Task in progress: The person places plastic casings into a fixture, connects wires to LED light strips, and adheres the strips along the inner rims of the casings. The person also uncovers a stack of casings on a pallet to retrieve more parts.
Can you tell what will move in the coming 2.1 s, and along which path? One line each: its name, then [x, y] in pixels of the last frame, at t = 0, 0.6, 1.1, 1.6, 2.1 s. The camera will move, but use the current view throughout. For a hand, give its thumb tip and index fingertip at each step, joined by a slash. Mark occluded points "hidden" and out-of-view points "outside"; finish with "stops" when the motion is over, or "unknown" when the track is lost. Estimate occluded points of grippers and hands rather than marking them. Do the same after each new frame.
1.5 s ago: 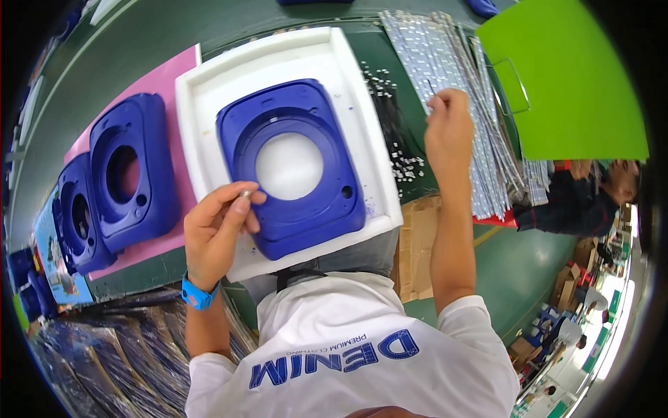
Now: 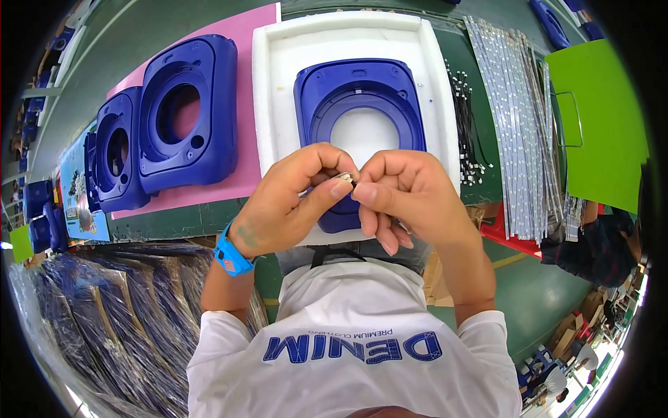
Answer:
LED light strip with white connector: [343, 178] [347, 157] [340, 156] [342, 159] [326, 182]
black wire with white plugs: [355, 184] [353, 166] [348, 161] [351, 163] [372, 147]
left hand: [345, 184]/[351, 178] [342, 166]/[353, 151] [334, 169]/[349, 146] [339, 172]/[355, 149] [318, 189]/[333, 167]
right hand: [361, 190]/[361, 201] [358, 172]/[357, 169] [347, 165]/[343, 163] [351, 165]/[347, 168] [382, 102]/[379, 99]

